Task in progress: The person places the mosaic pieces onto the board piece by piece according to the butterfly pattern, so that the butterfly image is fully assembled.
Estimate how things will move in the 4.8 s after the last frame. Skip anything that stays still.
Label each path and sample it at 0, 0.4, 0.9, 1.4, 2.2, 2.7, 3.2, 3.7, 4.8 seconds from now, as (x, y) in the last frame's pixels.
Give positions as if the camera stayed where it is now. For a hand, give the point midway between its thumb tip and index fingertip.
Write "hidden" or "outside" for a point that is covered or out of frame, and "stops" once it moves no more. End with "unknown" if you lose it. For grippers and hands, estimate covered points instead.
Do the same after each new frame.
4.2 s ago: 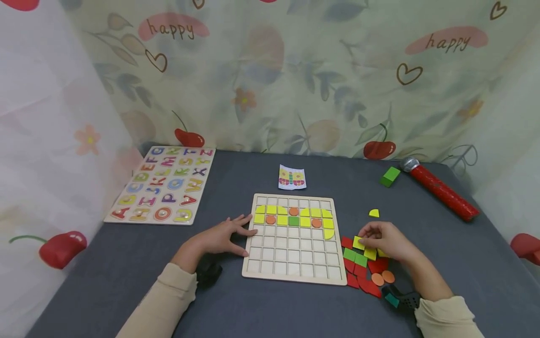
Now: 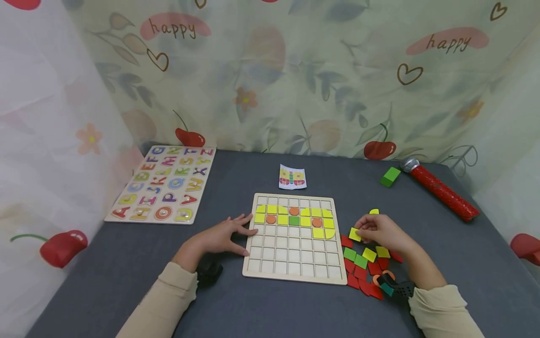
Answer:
yellow square tile: (355, 235) (331, 230) (310, 229) (306, 232) stops
green square tile: (350, 254) (350, 254) (350, 254) (350, 254) (350, 254) (350, 254) (350, 255) (348, 248) (299, 229)
right hand: (351, 229) (329, 225) (309, 224) (306, 228) (341, 245) (350, 253) (349, 253) (345, 242) (299, 225)

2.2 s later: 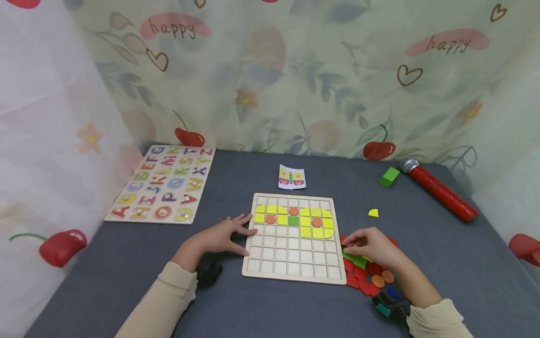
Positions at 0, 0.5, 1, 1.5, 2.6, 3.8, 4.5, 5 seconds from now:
green square tile: (348, 255) (348, 255) (349, 255) (347, 248) (298, 230) (293, 232) stops
right hand: (340, 246) (349, 253) (348, 253) (344, 243) (298, 225) (310, 235) (353, 243) (363, 252)

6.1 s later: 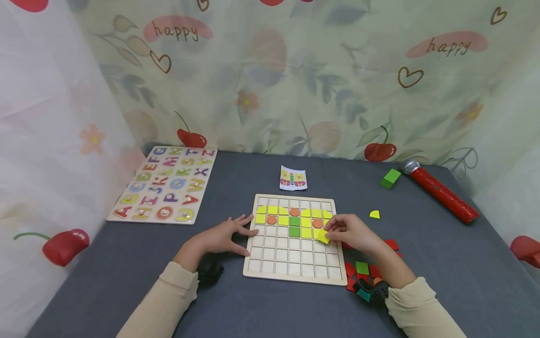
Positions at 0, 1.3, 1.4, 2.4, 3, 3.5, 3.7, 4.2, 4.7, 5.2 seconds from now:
yellow square tile: (323, 237) (283, 231) stops
yellow square tile: (383, 253) (383, 253) (383, 253) hidden (390, 254) (393, 256) (392, 255) (388, 253) (361, 241) (330, 234)
right hand: (323, 231) (284, 226) (290, 227) (354, 242) (378, 250) (387, 254) (387, 254) (381, 246) (356, 234) (327, 228)

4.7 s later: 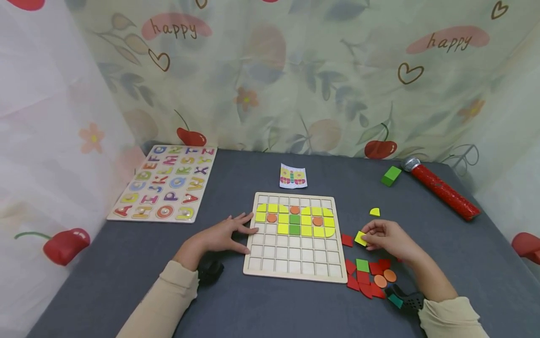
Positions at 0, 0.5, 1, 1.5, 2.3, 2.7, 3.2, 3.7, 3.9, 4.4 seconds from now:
yellow square tile: (361, 238) (330, 232) (300, 227) (276, 225) (271, 228) stops
right hand: (357, 232) (327, 226) (299, 222) (277, 220) (277, 221) (303, 215) (334, 203) (362, 202) (371, 203) (371, 210)

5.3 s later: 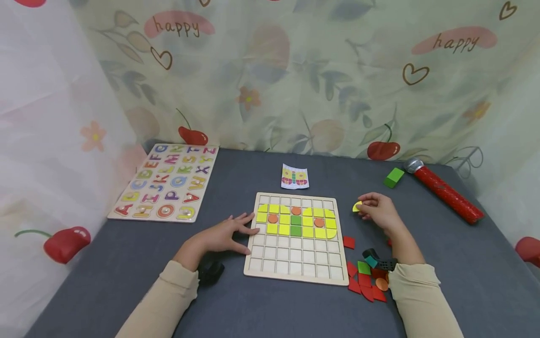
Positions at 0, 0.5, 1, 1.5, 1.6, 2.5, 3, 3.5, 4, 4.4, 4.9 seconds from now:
yellow quarter-circle tile: (357, 207) (320, 210) (291, 213) (262, 223) stops
red quarter-circle tile: (352, 269) (352, 269) (352, 269) (352, 269) (352, 269) (352, 269) (352, 269) (352, 269) (352, 269) (351, 269) (349, 252)
right hand: (354, 201) (318, 204) (288, 208) (264, 219) (262, 221) (266, 221) (310, 221) (344, 227) (349, 257) (347, 264) (343, 249)

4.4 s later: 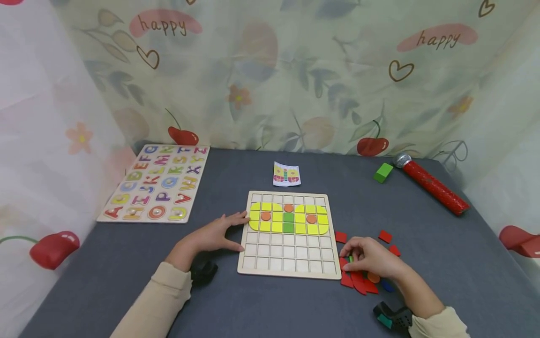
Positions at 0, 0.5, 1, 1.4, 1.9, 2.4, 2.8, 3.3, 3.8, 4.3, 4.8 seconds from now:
red quarter-circle tile: (343, 263) (341, 247) (327, 238) (325, 241) stops
red square tile: (385, 237) (385, 237) (385, 237) (385, 237) (385, 237) (385, 236) (384, 236) (383, 234) (350, 229) (318, 234) (315, 240)
right hand: (339, 259) (335, 244) (323, 234) (320, 237) (327, 237) (368, 229) (382, 230) (377, 230) (347, 222) (317, 229) (313, 235)

